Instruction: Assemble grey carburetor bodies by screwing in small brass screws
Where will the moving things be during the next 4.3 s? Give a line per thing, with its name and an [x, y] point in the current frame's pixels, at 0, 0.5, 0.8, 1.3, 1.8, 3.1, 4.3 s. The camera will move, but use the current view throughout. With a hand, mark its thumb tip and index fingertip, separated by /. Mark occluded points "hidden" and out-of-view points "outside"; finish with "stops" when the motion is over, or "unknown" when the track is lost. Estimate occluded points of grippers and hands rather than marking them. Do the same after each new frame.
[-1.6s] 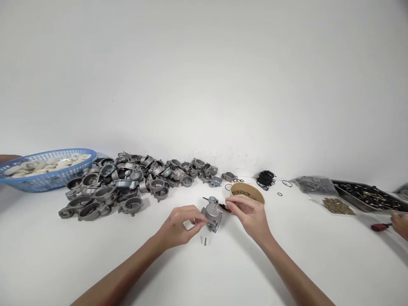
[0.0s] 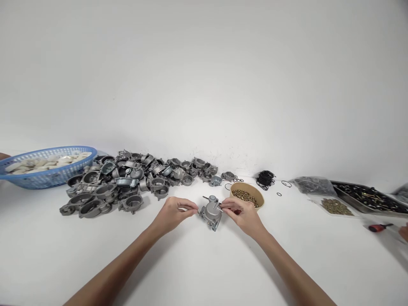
red-handled screwdriver: [221, 204] [221, 204] [221, 204] [226, 208] [230, 203] [245, 206] [243, 207]
left hand: [198, 211]/[199, 210] [202, 211]/[207, 211] [201, 211]/[206, 209] [203, 210]/[207, 212] [217, 225]/[215, 206] [209, 227]/[210, 209] [210, 228]/[209, 209]
right hand: [224, 209]/[222, 204] [224, 209]/[222, 209] [224, 210]/[220, 210] [234, 206]/[227, 209] [234, 214]/[231, 212] [252, 201]/[248, 202] [247, 205]/[241, 203]

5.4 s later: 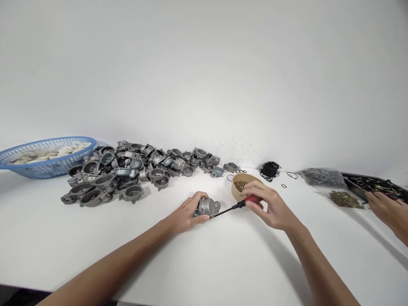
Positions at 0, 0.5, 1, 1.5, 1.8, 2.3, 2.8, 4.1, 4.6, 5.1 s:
red-handled screwdriver: [242, 204] [242, 204] [242, 204] [241, 204] [240, 205] [241, 208] [242, 206] [242, 195] stops
right hand: [248, 199]/[242, 199] [247, 201]/[240, 195] [247, 201]/[241, 198] [248, 202]/[240, 197] [247, 202]/[240, 198] [247, 202]/[243, 201] [249, 204]/[246, 204] [250, 192]/[248, 193] stops

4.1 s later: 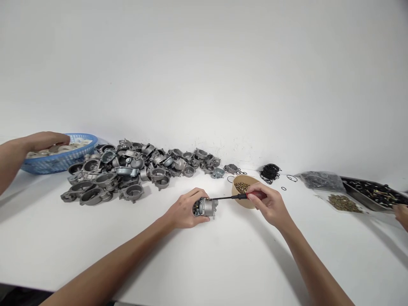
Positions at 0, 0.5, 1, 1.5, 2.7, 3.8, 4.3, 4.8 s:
grey carburetor body: [205, 207] [206, 208] [206, 207] [206, 208] [202, 205] [201, 200] stops
left hand: [209, 219]/[209, 200] [210, 220]/[209, 200] [210, 220]/[209, 201] [208, 221]/[207, 199] [203, 212]/[204, 196] [198, 205]/[204, 194] stops

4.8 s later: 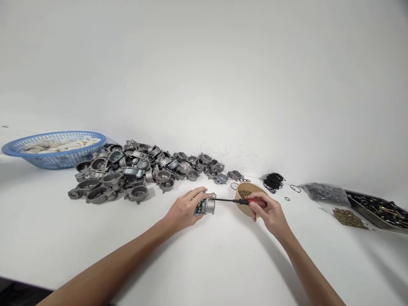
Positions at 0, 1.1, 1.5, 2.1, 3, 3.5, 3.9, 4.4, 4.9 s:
grey carburetor body: [205, 205] [206, 206] [208, 207] [205, 201] [300, 195] [309, 211] [311, 209] [309, 208] [318, 209]
red-handled screwdriver: [244, 201] [242, 204] [244, 208] [258, 193] stops
left hand: [202, 210]/[209, 198] [205, 213]/[208, 195] [201, 211]/[209, 202] [207, 209]/[204, 191] [201, 206]/[205, 195] [201, 208]/[205, 201] [201, 209]/[205, 202] [201, 210]/[205, 204] [205, 213]/[208, 210]
right hand: [251, 200]/[248, 199] [244, 208]/[243, 205] [247, 208]/[250, 217] [262, 195]/[259, 188] [285, 194]/[299, 189] [298, 204]/[316, 204] [307, 204]/[309, 200] [314, 212]/[306, 199] [280, 191]/[273, 188]

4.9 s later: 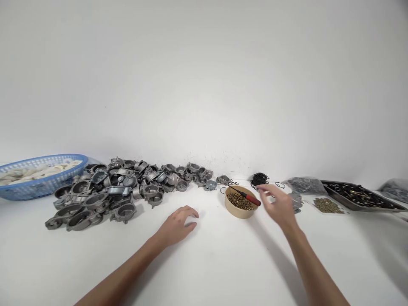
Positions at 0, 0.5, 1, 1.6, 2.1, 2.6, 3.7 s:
red-handled screwdriver: [246, 196] [246, 196] [246, 196] [246, 196] [246, 196] [246, 196] [254, 189]
left hand: [195, 222]/[198, 219] [191, 198]/[212, 212] [203, 221]/[215, 216] [210, 234]/[212, 244] outside/[237, 250] outside/[241, 257] [200, 228]/[183, 234]
right hand: [261, 191]/[256, 188] [221, 208]/[201, 216] [213, 229]/[197, 212] [204, 258]/[187, 223] [197, 258]/[205, 258] [208, 259]/[218, 252] [260, 189]/[259, 190]

